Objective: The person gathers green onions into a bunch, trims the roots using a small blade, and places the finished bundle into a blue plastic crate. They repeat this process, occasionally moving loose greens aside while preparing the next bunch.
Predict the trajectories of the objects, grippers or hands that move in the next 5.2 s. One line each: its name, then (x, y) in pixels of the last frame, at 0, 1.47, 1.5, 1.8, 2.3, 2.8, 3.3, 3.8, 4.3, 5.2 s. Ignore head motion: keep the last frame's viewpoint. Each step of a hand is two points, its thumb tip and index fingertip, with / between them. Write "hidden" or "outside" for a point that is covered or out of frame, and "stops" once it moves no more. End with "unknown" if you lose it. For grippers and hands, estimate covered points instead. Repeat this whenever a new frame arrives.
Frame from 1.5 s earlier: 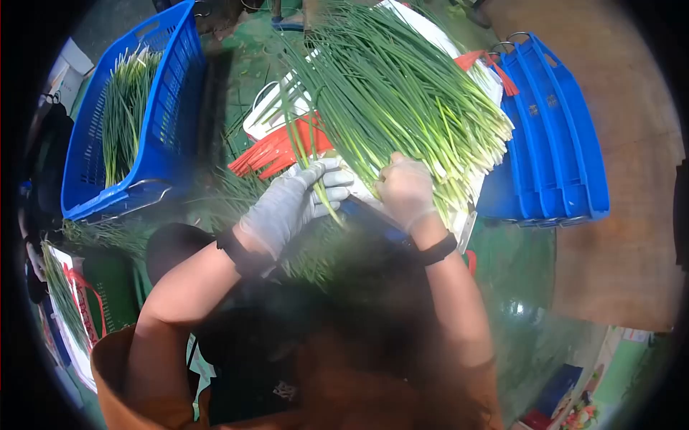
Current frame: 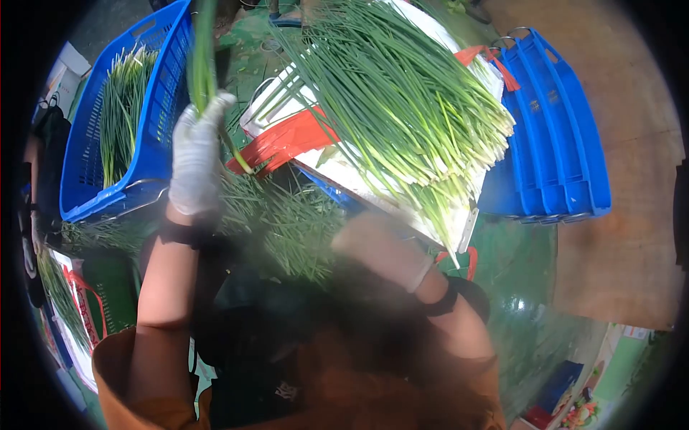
bunch of green onions: (205, 86) (296, 144) (299, 144) (283, 131) (293, 146) (283, 136) (290, 136) (307, 133) (277, 109) (327, 144)
left hand: (229, 94)/(232, 98) (331, 163)/(338, 168) (333, 165)/(340, 171) (306, 150)/(311, 150) (321, 174)/(330, 170) (313, 156)/(317, 149) (319, 155)/(319, 150) (327, 174)/(341, 174) (305, 143)/(317, 136) (336, 182)/(350, 155)
right hand: (341, 242)/(350, 241) (369, 204)/(378, 203) (364, 210)/(373, 207) (343, 240)/(354, 238) (377, 223)/(382, 227) (368, 216)/(362, 229) (343, 203)/(346, 203) (438, 175)/(428, 165) (327, 273)/(335, 272) (346, 199)/(346, 196)

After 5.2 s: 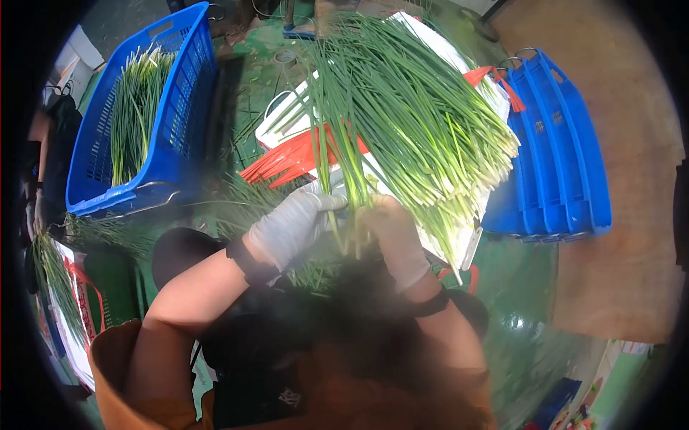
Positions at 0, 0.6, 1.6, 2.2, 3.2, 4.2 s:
bunch of green onions: (342, 161) (347, 168) (256, 112) (316, 159) (316, 154) (296, 152)
left hand: (351, 199)/(363, 174) (326, 161)/(370, 174) (282, 113)/(297, 110) (345, 188)/(355, 177) (348, 188)/(355, 181) (321, 171)/(329, 162)
right hand: (358, 215)/(358, 212) (334, 220)/(344, 222) (411, 206)/(413, 208) (354, 227)/(355, 238) (349, 228)/(350, 229) (407, 204)/(405, 209)

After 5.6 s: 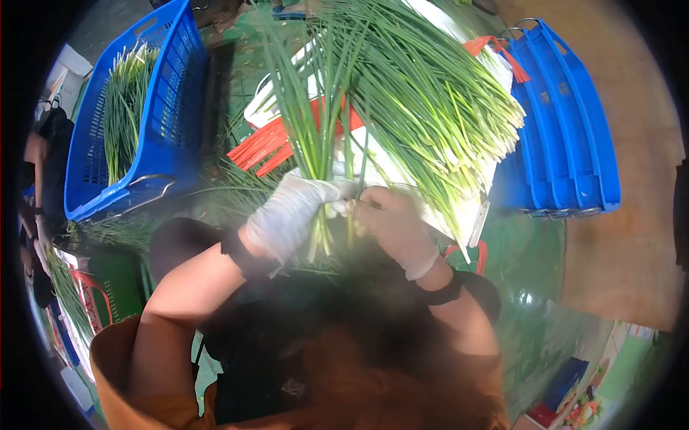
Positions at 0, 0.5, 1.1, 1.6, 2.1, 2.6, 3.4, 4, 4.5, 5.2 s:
bunch of green onions: (315, 145) (261, 112) (303, 133) (309, 137) (196, 92) (314, 141) (313, 139) (280, 116) (294, 124) (328, 161)
left hand: (350, 176)/(354, 164) (306, 125)/(315, 119) (335, 158)/(348, 158) (340, 166)/(351, 166) (233, 87)/(240, 79) (346, 172)/(354, 165) (355, 163)/(358, 154) (311, 125)/(318, 120) (325, 148)/(332, 150) (352, 198)/(359, 182)
right hand: (350, 207)/(358, 221) (432, 169)/(435, 167) (353, 217)/(344, 226) (359, 197)/(365, 204) (430, 165)/(433, 168) (363, 206)/(368, 211) (371, 204)/(378, 198) (343, 228)/(337, 236) (401, 184)/(362, 212) (351, 211)/(366, 243)

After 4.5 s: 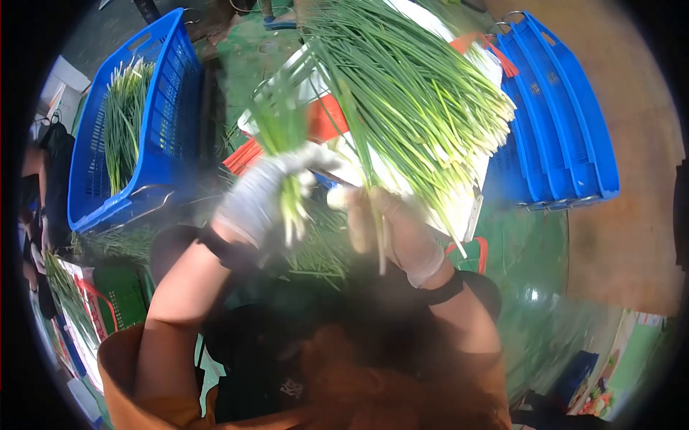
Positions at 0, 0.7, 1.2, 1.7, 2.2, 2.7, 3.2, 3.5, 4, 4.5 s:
bunch of green onions: (282, 129) (317, 162) (328, 178) (308, 153) (307, 143) (312, 155) (294, 142) (312, 155) (288, 134) (273, 126)
left hand: (312, 149)/(319, 152) (341, 197)/(349, 182) (348, 224)/(354, 202) (335, 182)/(347, 168) (342, 190)/(355, 156) (335, 189)/(345, 184) (328, 167)/(341, 160) (338, 176)/(347, 173) (321, 154)/(338, 153) (310, 142)/(314, 135)
right hand: (385, 179)/(349, 209) (341, 210)/(359, 241) (416, 139)/(405, 141) (347, 224)/(347, 226) (337, 233)/(337, 229) (333, 228)/(331, 239) (354, 198)/(348, 208) (348, 199)/(349, 211) (336, 209)/(355, 203) (365, 204)/(369, 208)

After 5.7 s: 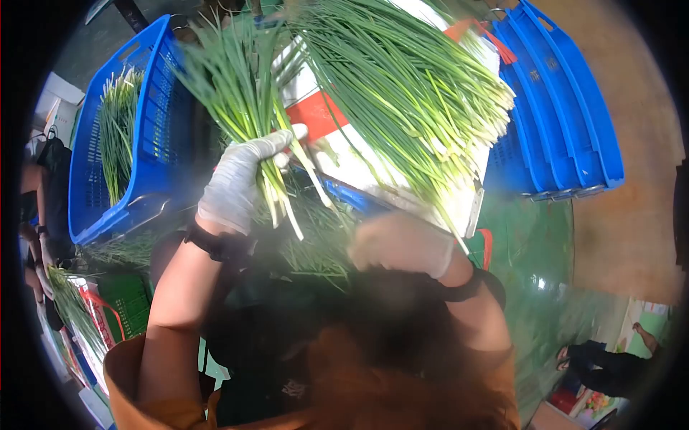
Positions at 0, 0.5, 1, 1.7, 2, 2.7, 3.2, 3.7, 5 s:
bunch of green onions: (253, 113) (260, 119) (274, 128) (302, 153) (300, 147) (212, 109) (327, 165) (245, 112) (281, 154)
left hand: (286, 138)/(296, 131) (295, 137)/(301, 128) (299, 144)/(319, 138) (338, 187)/(340, 172) (333, 181)/(339, 168) (238, 104)/(251, 95) (356, 194)/(361, 183) (272, 127)/(281, 116) (323, 190)/(328, 174)
right hand: (363, 236)/(370, 243) (335, 227)/(343, 236) (442, 176)/(445, 175) (359, 196)/(365, 201) (360, 194)/(369, 198) (370, 279)/(379, 275) (361, 221)/(377, 218) (363, 259)/(372, 259) (350, 230)/(358, 216)

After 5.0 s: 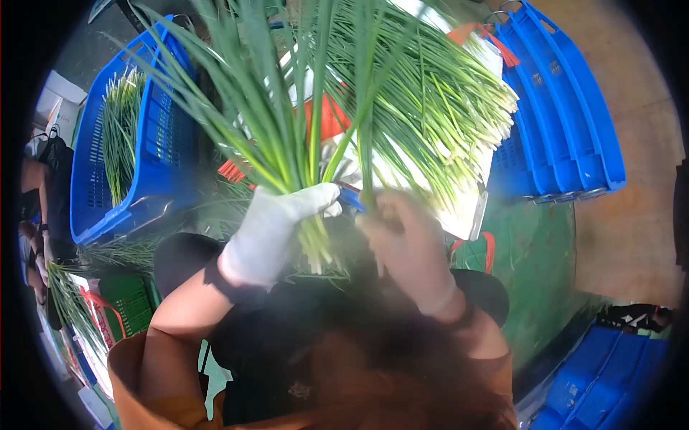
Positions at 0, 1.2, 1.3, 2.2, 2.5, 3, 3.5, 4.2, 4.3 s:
bunch of green onions: (289, 156) (276, 122) (274, 128) (296, 151) (210, 108) (268, 131) (283, 129) stops
left hand: (331, 192)/(336, 176) (302, 139)/(310, 128) (307, 147)/(311, 134) (323, 178)/(328, 165) (250, 118)/(257, 109) (302, 146)/(311, 138) (319, 149)/(332, 141) (319, 148)/(331, 148) (320, 150)/(330, 149)
right hand: (358, 233)/(365, 218) (433, 154)/(439, 153) (421, 168)/(422, 170) (345, 187)/(348, 193) (358, 257)/(370, 246) (420, 148)/(408, 165) (356, 218)/(338, 220) (347, 230)/(350, 233) (344, 235)/(351, 237)

